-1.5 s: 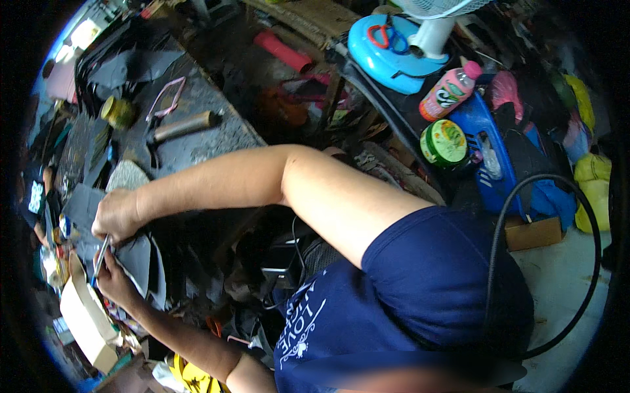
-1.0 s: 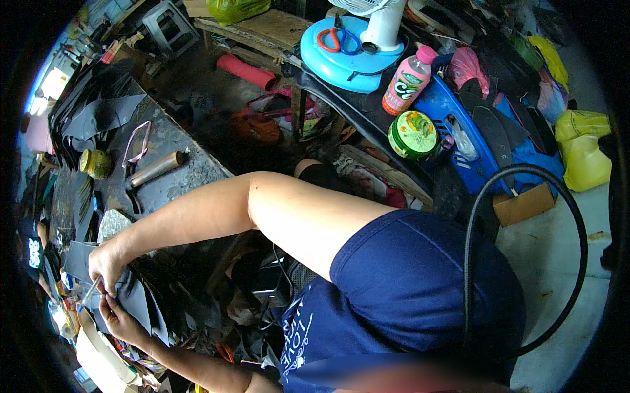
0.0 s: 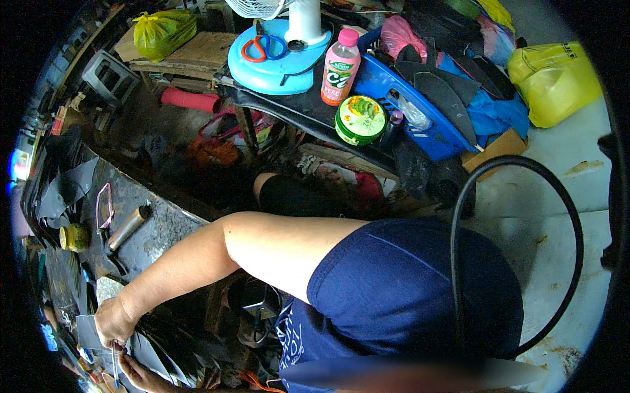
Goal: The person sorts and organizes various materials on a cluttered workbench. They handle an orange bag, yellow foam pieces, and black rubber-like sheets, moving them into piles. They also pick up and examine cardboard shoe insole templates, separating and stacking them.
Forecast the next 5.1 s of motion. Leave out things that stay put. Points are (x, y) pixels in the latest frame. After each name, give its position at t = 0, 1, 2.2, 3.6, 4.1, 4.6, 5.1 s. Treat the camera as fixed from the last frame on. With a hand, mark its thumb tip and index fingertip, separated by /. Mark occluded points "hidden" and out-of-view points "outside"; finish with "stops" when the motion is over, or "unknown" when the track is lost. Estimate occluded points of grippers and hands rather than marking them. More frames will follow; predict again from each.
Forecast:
blue-capped pen: (115, 365) (106, 366) (121, 362) (118, 349) (118, 360) (100, 330) (123, 303)
tied bundle of black sheets: (140, 349) (139, 346) (139, 342) (142, 339) (148, 347) (138, 332) (133, 325)
left hand: (124, 355)/(116, 348) (129, 365)/(124, 358) (122, 349)/(120, 347) (127, 345)/(125, 345) (132, 354)/(129, 353) (147, 361)/(139, 350) (140, 342)/(137, 338)
right hand: (125, 350)/(119, 348) (124, 363)/(120, 359) (127, 353)/(123, 353) (128, 351)/(124, 343) (130, 345)/(126, 337) (116, 330)/(115, 315) (129, 316)/(144, 297)

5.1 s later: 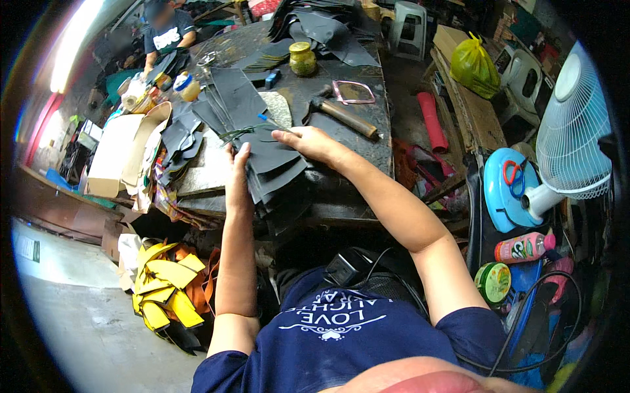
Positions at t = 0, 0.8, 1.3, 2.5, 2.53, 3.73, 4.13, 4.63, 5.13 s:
blue-capped pen: (275, 125) (411, 47) (430, 33) (290, 71) (284, 82) (291, 93) stops
tied bundle of black sheets: (251, 138) (352, 58) (385, 33) (362, 42) stops
left hand: (243, 148)/(235, 143) (281, 143)/(270, 124) (289, 155)/(279, 145) (292, 153)/(280, 142) (291, 153)/(279, 141) (182, 150)/(162, 153) (185, 153)/(164, 155) (187, 154)/(165, 155) (176, 152)/(166, 156)
right hand: (270, 135)/(283, 146) (394, 63)/(377, 58) (417, 36)/(401, 34) (297, 79)/(294, 91) (289, 92)/(285, 105) (290, 108)/(285, 118) stops

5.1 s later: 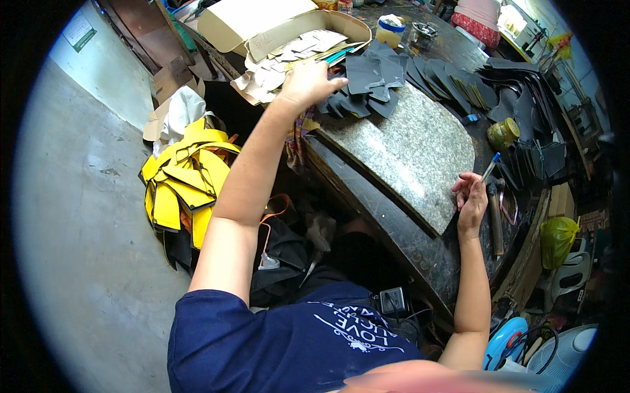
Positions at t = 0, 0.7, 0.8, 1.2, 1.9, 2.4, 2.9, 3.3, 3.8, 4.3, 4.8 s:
blue-capped pen: (489, 169) (492, 172) (492, 172) (492, 174) (426, 103) (304, 72) (304, 82) stops
stack of cardboard templates: (307, 46) (311, 45) (313, 44) (306, 45) (318, 44) (312, 43) (318, 42) (319, 42) (303, 29) (306, 28) (301, 25)
left hand: (344, 80)/(323, 70) (284, 44)/(279, 40) (300, 47)/(295, 45) (325, 72)/(314, 66) (309, 54)/(304, 48) (290, 40)/(290, 38) (308, 46)/(302, 35) (313, 55)/(305, 42) (293, 40)/(295, 23) (292, 42)/(302, 31) (295, 43)/(302, 35)
right hand: (480, 180)/(462, 175) (483, 182)/(465, 177) (483, 183)/(466, 178) (483, 184)/(467, 180) (415, 114)/(415, 101) (328, 74)/(313, 66) (325, 78)/(310, 74) stops

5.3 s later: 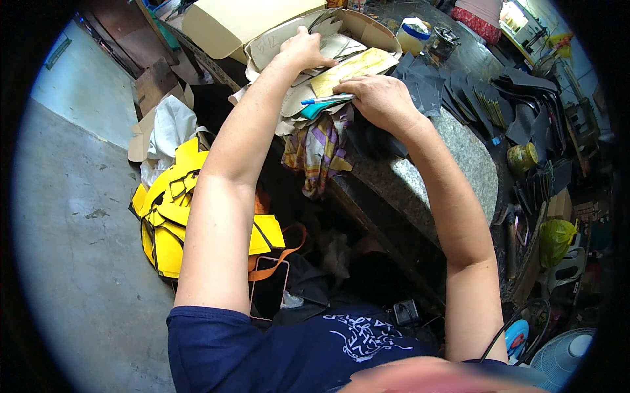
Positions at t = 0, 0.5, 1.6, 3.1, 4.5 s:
blue-capped pen: (326, 99) (324, 100) (346, 117) (513, 184) (487, 186)
stack of cardboard templates: (323, 28) (332, 30) (325, 9) (469, 186) (444, 197)
large yellow insole template: hidden hidden hidden (469, 168) (452, 190)
slotted brown cardboard strip: hidden hidden hidden (468, 246) (483, 269)
left hand: (331, 64)/(315, 41) (317, 49)/(316, 38) (313, 18)/(311, 11) (480, 196)/(471, 169) (460, 218)/(457, 197)
right hand: (358, 94)/(342, 89) (357, 96)/(341, 89) (366, 104)/(343, 90) (495, 195)/(495, 183) (473, 209)/(473, 195)

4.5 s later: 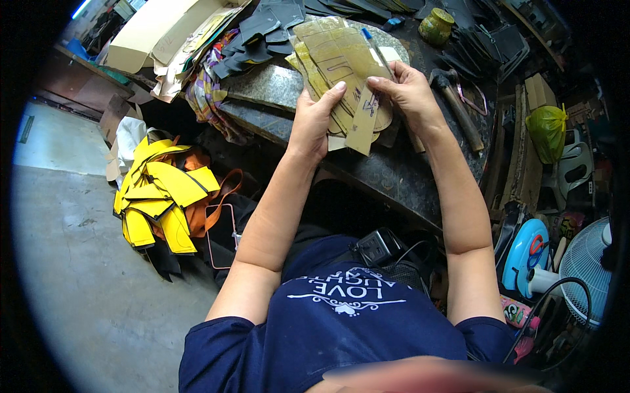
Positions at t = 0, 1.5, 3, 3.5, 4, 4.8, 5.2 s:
blue-capped pen: (377, 52) (365, 61) (441, 45) (400, 69) (445, 59) (386, 74) (388, 74)
stack of cardboard templates: (325, 79) (311, 94) (263, 100) (276, 98) (281, 103) (310, 107) (313, 113)
large yellow insole template: (330, 69) (340, 117) (302, 118) (317, 125) (321, 128) (365, 124) (367, 127)
small yellow insole template: (345, 74) (343, 88) (364, 86) (364, 86) (364, 86) hidden hidden
white card template: (393, 53) (393, 53) (393, 53) (389, 76) (433, 78) (428, 71) (428, 71)
tan cardboard strip with writing: (366, 113) (382, 127) (442, 101) (443, 110) (445, 118) (449, 105) (449, 105)
slotted brown cardboard strip: (415, 138) (415, 138) (415, 138) (421, 133) (437, 137) hidden hidden
brown cardboard insole template: (310, 54) (299, 84) (247, 97) (262, 95) (268, 101) (300, 102) (313, 108)
left hand: (344, 87)/(340, 74) (320, 103)/(322, 90) (275, 125)/(271, 102) (288, 130)/(286, 108) (293, 130)/(293, 109) (321, 115)/(317, 100) (330, 120)/(325, 103)
right hand: (370, 78)/(370, 69) (361, 85)/(368, 79) (426, 56)/(422, 54) (399, 86)/(413, 66) (440, 76)/(450, 63) (378, 101)/(377, 90) (380, 102)/(379, 85)

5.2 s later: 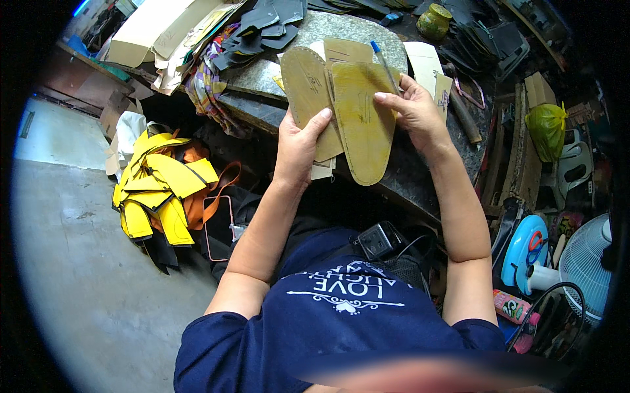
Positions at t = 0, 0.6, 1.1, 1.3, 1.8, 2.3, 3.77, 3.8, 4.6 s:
blue-capped pen: (385, 66) (419, 53) (407, 59) (429, 49) (411, 61) (425, 64) (416, 68) (415, 67) (424, 67)
stack of cardboard templates: (310, 103) (292, 78) (303, 73) (292, 83) (316, 85) (328, 81) (325, 65) (324, 65) (339, 50)
large yellow insole template: (364, 118) (386, 102) (378, 120) (391, 93) (373, 109) (379, 104) (366, 105) (365, 106) (371, 98)
brown cardboard insole template: (310, 98) (327, 99) (344, 85) (355, 68) hidden hidden hidden hidden hidden
left hand: (327, 110)/(322, 94) (312, 97)/(302, 75) (330, 96)/(314, 71) (306, 94)/(288, 70) (325, 94)/(296, 77) (339, 89)/(330, 75) (319, 88)/(319, 71) (319, 88)/(319, 70) (320, 72)/(340, 68)
right hand: (377, 93)/(376, 77) (416, 71)/(406, 70) (388, 86)/(384, 72) (407, 68)/(405, 58) (389, 80)/(383, 78) (396, 77)/(385, 77) (377, 84)/(368, 79) (377, 84)/(368, 80) (387, 77)/(377, 68)

